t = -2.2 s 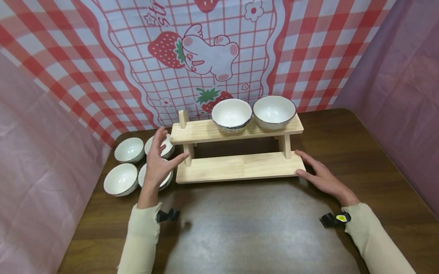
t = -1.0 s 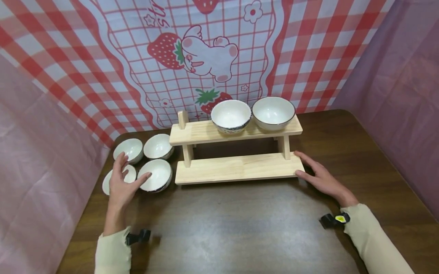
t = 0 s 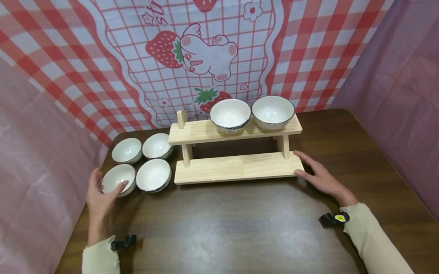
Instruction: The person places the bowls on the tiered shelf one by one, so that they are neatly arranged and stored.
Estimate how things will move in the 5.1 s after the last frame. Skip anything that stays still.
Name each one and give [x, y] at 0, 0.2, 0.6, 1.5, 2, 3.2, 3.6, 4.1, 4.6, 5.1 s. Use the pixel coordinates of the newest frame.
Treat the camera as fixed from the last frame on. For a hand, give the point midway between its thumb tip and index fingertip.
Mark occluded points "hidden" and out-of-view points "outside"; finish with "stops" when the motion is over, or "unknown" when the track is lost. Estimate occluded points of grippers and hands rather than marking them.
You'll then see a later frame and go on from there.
white bowl with brown rim: [119, 180] [119, 180] [119, 180] [119, 181] [119, 181] [113, 180] [114, 178] [116, 173] [125, 165] [138, 157]
left hand: [117, 175] [117, 177] [119, 181] [124, 183] [124, 183] [117, 183] [119, 180] [120, 176] [129, 168] [142, 160]

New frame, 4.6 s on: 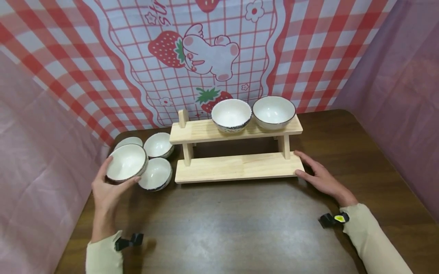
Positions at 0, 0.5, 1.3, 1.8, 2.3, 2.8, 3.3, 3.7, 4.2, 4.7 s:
white bowl with brown rim: [127, 164] [140, 155] [159, 144] [168, 138] [175, 134] [182, 129] [187, 126] [189, 124] stops
left hand: [130, 167] [143, 158] [162, 147] [171, 140] [177, 135] [184, 131] [189, 127] [192, 126] stops

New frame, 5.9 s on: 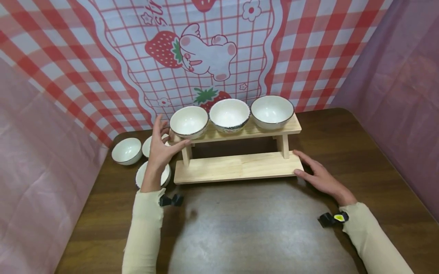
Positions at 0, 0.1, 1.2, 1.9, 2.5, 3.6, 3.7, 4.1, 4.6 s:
left hand: [179, 127] [177, 128] [153, 152] [146, 166] [153, 173] [156, 176] stops

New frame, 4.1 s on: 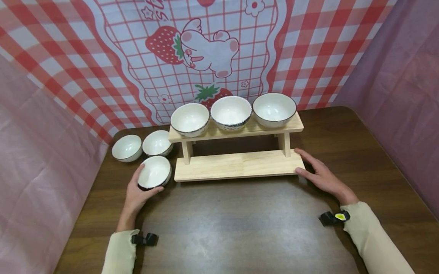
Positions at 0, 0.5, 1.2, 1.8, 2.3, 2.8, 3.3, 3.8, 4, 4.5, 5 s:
white bowl with blue patterned rim: [154, 173] [153, 173] [149, 174] [151, 175] [156, 174] [166, 172] [179, 169] [190, 166] [197, 165] [212, 162] [228, 161]
left hand: [158, 175] [158, 175] [153, 176] [154, 177] [160, 176] [169, 174] [182, 171] [192, 168] [198, 167] [214, 164] [229, 162]

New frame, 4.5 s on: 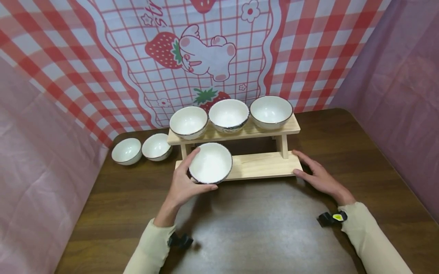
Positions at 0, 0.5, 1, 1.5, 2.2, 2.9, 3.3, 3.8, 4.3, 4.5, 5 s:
white bowl with blue patterned rim: [210, 164] [226, 162] [242, 161] [256, 162] [269, 159] [277, 158] stops
left hand: [212, 166] [227, 164] [243, 163] [257, 164] [270, 160] [278, 159] [279, 159] [280, 158] [278, 157] [275, 158] [262, 160]

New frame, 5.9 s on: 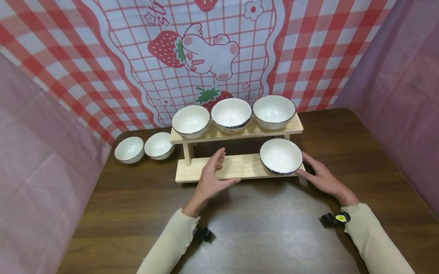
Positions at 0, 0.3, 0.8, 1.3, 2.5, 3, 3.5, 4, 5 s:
left hand: [236, 162] [225, 163] [208, 165] [186, 167] [143, 167] [137, 164] [136, 162] [135, 161] [133, 157]

